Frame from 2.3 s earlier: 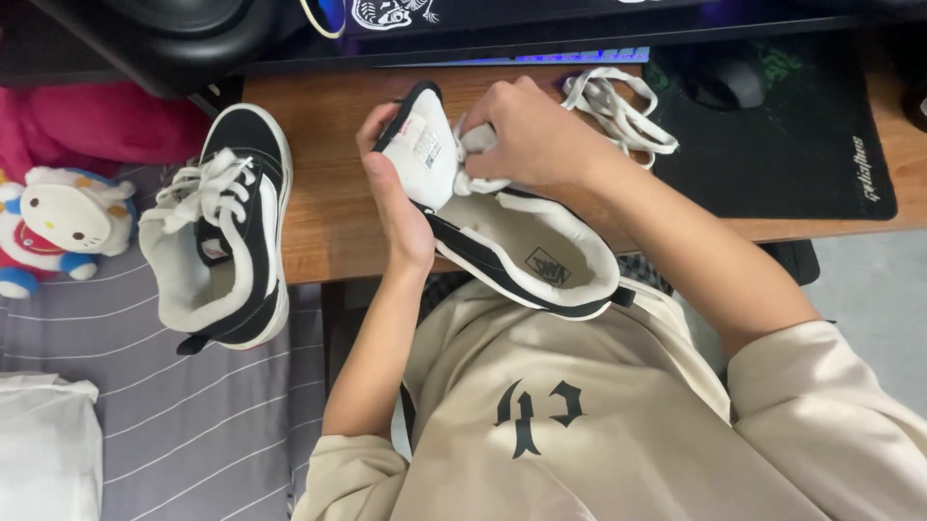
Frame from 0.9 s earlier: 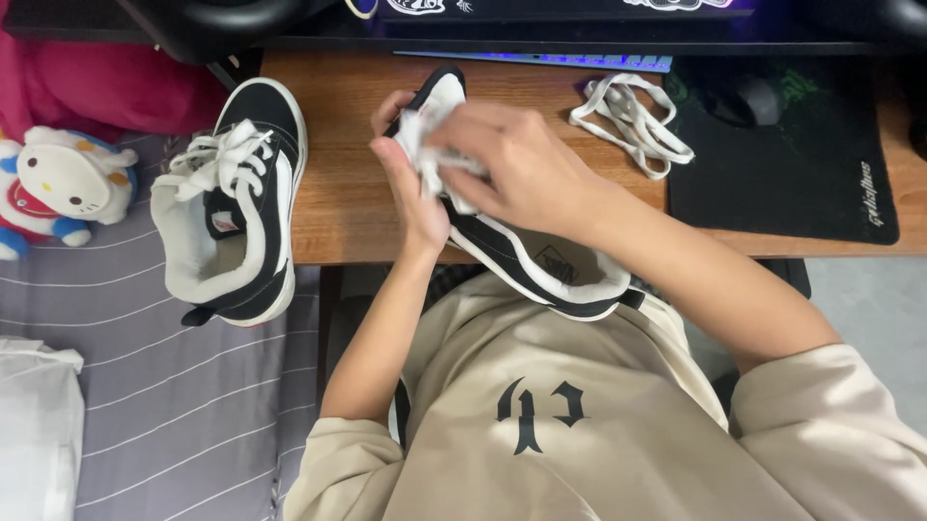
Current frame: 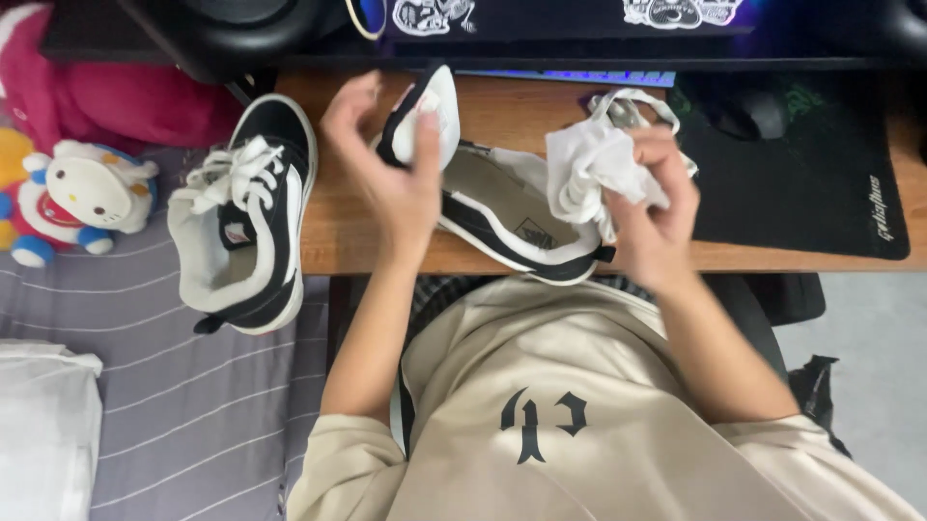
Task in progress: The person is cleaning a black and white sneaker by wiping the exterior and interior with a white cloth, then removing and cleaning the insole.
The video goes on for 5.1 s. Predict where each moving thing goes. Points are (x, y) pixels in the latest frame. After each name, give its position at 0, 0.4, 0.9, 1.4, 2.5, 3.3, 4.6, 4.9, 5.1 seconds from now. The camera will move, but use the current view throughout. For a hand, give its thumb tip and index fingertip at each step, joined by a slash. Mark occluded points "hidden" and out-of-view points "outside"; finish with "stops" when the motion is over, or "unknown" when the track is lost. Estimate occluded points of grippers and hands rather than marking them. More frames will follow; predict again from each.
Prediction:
unlaced black and white sneaker: (485, 203) (468, 175) (460, 191) (465, 185) (437, 186) (401, 190) stops
white cloth: (594, 174) (596, 167) (575, 179) (607, 168) (557, 151) (551, 212) (545, 262) (488, 282) (494, 261)
beige insole: (500, 203) (513, 216) (524, 229) (530, 219) (476, 183) (349, 256) (508, 259) (479, 251) (488, 251)
left hand: (420, 113)/(371, 90) (525, 222)/(528, 193) (534, 254)/(531, 167) (537, 242)/(533, 199) (493, 124)/(478, 156) (277, 215)/(358, 234) (501, 277)/(500, 165) (416, 240)/(415, 141) (434, 232)/(440, 143)
right hand: (614, 181)/(621, 171) (619, 169)/(625, 157) (591, 178)/(601, 173) (615, 178)/(619, 162) (564, 157)/(566, 144) (554, 206)/(533, 193) (516, 296)/(579, 275) (486, 322)/(480, 287) (506, 270)/(492, 247)

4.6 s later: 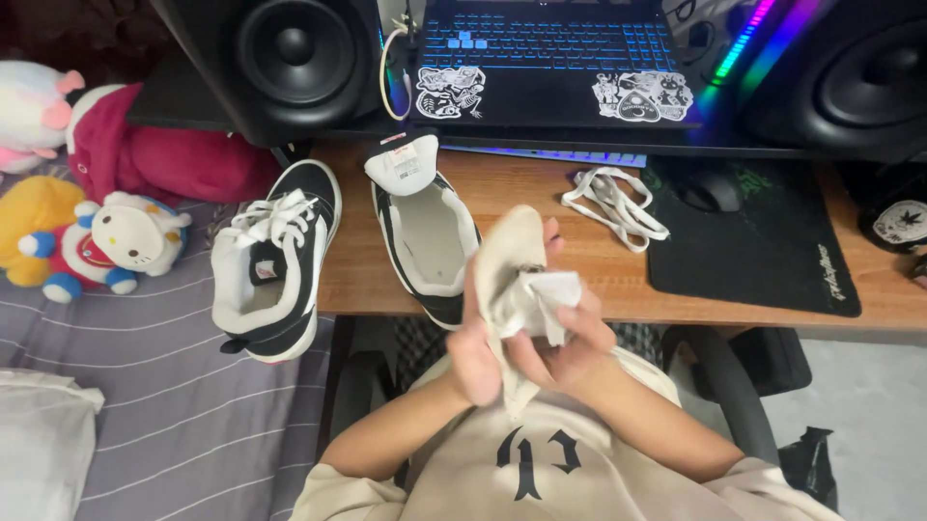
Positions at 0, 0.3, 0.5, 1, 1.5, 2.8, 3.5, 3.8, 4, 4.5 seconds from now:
white cloth: (539, 304) (489, 318) (495, 304) (508, 297) (509, 303) (500, 316) (532, 283) (510, 297) (533, 284) (494, 303)
beige insole: (507, 289) (484, 284) (490, 287) (511, 314) (507, 306) (508, 304) (521, 317) (510, 311) (522, 319) (500, 307)
left hand: (502, 302)/(503, 216) (433, 271)/(436, 196) (447, 267)/(455, 199) (468, 277)/(494, 209) (466, 261)/(491, 203) (466, 256)/(500, 203) (492, 271)/(527, 216) (463, 269)/(491, 210) (497, 278)/(532, 224) (445, 264)/(473, 207)
right hand: (513, 335)/(568, 314) (486, 355)/(482, 321) (505, 314)/(494, 290) (502, 344)/(507, 312) (509, 336)/(516, 302) (496, 344)/(499, 330) (528, 307)/(538, 281) (504, 323)/(509, 291) (517, 298)/(530, 263) (498, 323)/(500, 306)

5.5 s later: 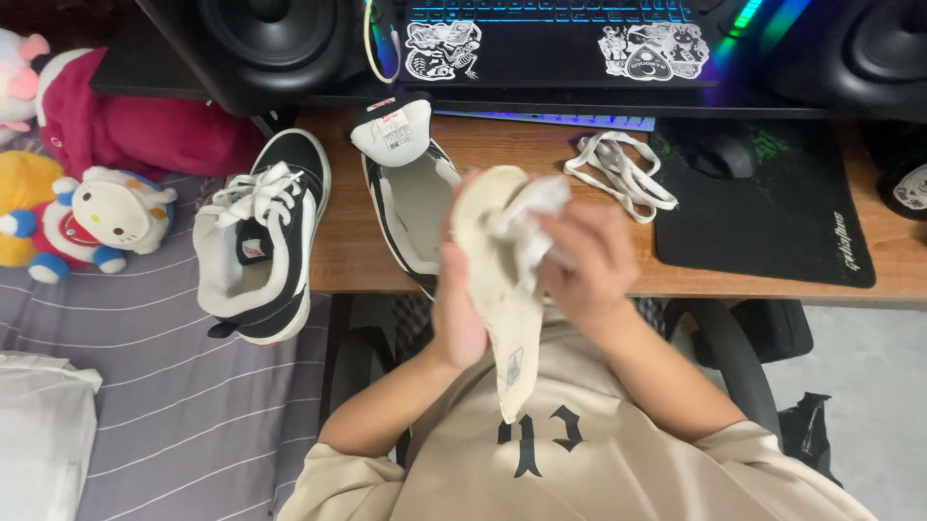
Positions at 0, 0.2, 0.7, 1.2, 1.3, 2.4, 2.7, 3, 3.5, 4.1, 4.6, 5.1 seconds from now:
white cloth: (530, 224) (543, 213) (494, 265) (541, 211) (506, 245) (542, 232) (505, 243) (480, 286) (547, 202) (518, 244) (476, 285) (597, 214)
beige insole: (503, 282) (527, 295) (474, 273) (511, 279) (477, 269) (511, 279) (529, 315) (476, 275) (523, 282) (476, 264) (479, 269) (529, 267)
left hand: (443, 244)/(466, 172) (517, 257)/(532, 196) (398, 246)/(413, 196) (456, 254)/(471, 195) (409, 239)/(427, 179) (464, 223)/(493, 164) (513, 241)/(551, 213) (389, 225)/(433, 162) (494, 234)/(540, 184) (416, 206)/(481, 172) (400, 238)/(486, 186) (507, 275)/(543, 223)
right hand: (551, 227)/(539, 215) (548, 213)/(554, 198) (487, 287)/(495, 261) (528, 219)/(546, 203) (505, 256)/(509, 238) (552, 241)/(545, 225) (505, 256)/(514, 244) (491, 309)/(478, 283) (550, 206)/(552, 202) (524, 260)/(519, 237) (478, 307)/(474, 279) (593, 211)/(596, 217)

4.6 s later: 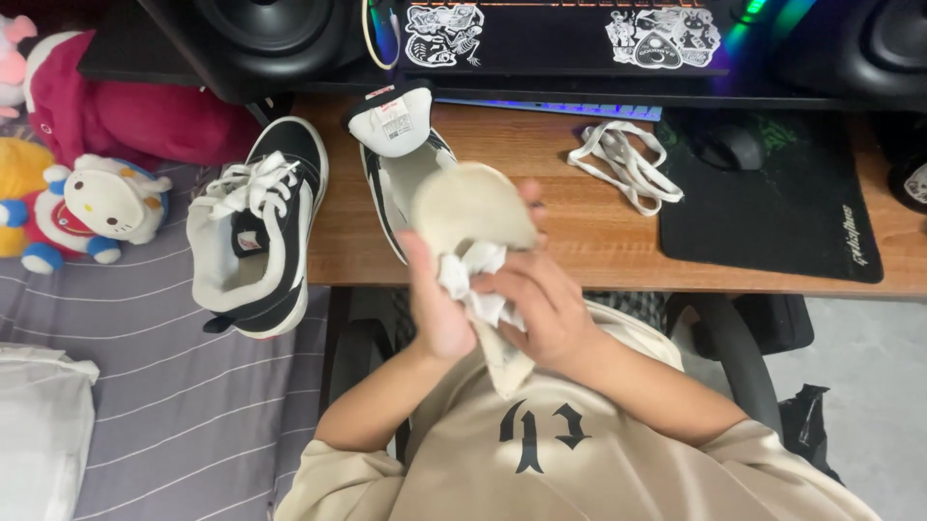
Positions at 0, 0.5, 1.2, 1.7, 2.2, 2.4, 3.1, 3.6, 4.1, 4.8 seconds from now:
white cloth: (478, 282) (604, 210) (460, 322) (562, 265) (605, 207) (513, 260) (590, 238) (549, 208) (471, 346) (640, 164)
beige insole: (481, 265) (533, 265) (398, 244) (544, 278) (540, 268) (490, 244) (549, 271) (502, 242) (417, 228) (562, 270)
left hand: (400, 233)/(488, 180) (511, 274)/(548, 219) (293, 227)/(374, 154) (509, 282)/(552, 212) (527, 296)/(559, 201) (465, 270)/(481, 176) (538, 309)/(544, 224) (471, 275)/(480, 192) (352, 243)/(382, 165) (557, 305)/(567, 214)
right hand: (480, 305)/(476, 275) (599, 206)/(603, 212) (475, 340)/(453, 316) (549, 267)/(556, 260) (605, 205)/(609, 209) (519, 268)/(515, 264) (563, 253)/(589, 232) (555, 211)/(556, 209) (503, 368)/(462, 341) (663, 159)/(660, 158)

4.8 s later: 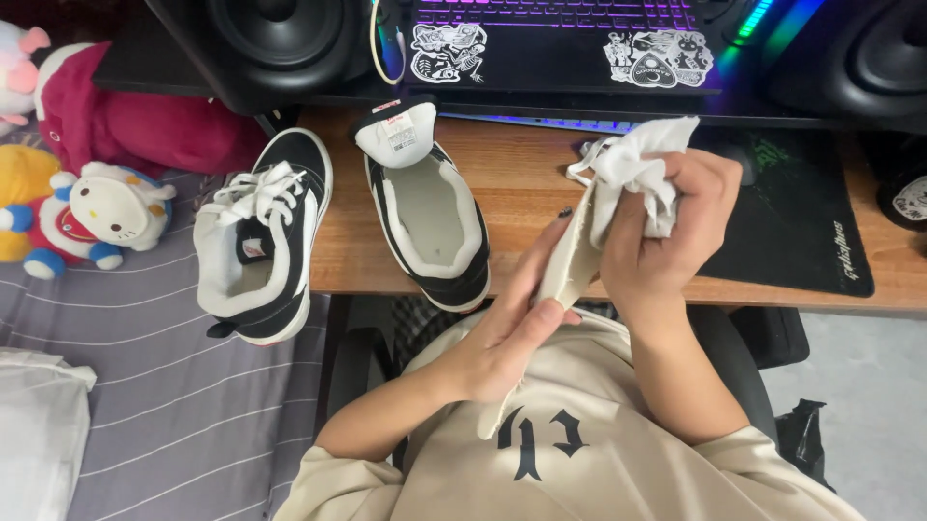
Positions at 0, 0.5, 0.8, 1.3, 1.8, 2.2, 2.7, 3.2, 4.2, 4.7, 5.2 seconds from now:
white cloth: (637, 174) (518, 265) (619, 209) (567, 213) (591, 243) (580, 204) (505, 300) (532, 274) (480, 303) (500, 294) (466, 310)
beige insole: (562, 275) (507, 238) (544, 277) (515, 248) (539, 271) (528, 244) (495, 228) (531, 212) (418, 187) (455, 198) (329, 167)
left hand: (558, 308)/(567, 221) (481, 266)/(481, 182) (540, 306)/(556, 221) (504, 287)/(500, 200) (532, 298)/(547, 214) (521, 279)/(516, 196) (457, 264)/(463, 204) (512, 260)/(541, 210) (375, 263)/(483, 204) (460, 276)/(499, 227) (330, 249)/(380, 182)
right hand: (659, 169)/(657, 168) (511, 272)/(510, 261) (629, 213)/(624, 210) (567, 217)/(569, 211) (564, 255)/(594, 238) (589, 203)/(582, 206) (517, 340)/(497, 295) (539, 285)/(533, 273) (487, 313)/(474, 295) (509, 300)/(500, 285) (476, 327)/(460, 301)

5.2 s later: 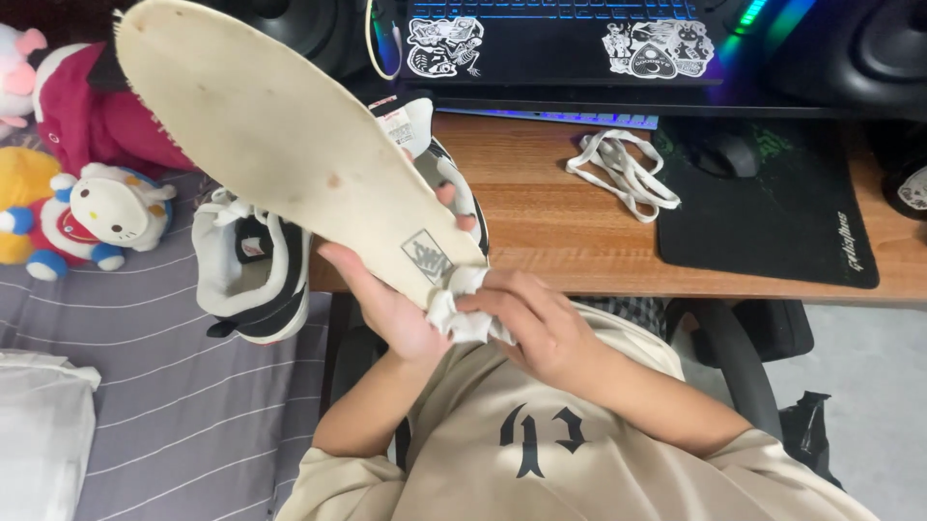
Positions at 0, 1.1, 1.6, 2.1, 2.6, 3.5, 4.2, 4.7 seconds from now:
white cloth: (466, 308) (507, 263) (474, 291) (472, 307) (513, 254) (516, 270) (551, 241) (483, 299)
beige insole: (326, 166) (441, 169) (378, 158) (407, 168) (427, 165) (510, 199) (534, 230) (421, 228)
left hand: (328, 248)/(379, 180) (428, 240)/(475, 195) (355, 227)/(410, 167) (384, 234)/(480, 191) (409, 234)/(472, 185) (482, 258)/(532, 247) (504, 267)/(554, 234) (353, 237)/(404, 173)
right hand: (477, 325)/(460, 299) (518, 279)/(507, 256) (489, 312)/(475, 286) (479, 319)/(468, 304) (528, 258)/(512, 245) (520, 280)/(513, 269) (559, 239)/(550, 228) (498, 311)/(483, 290)

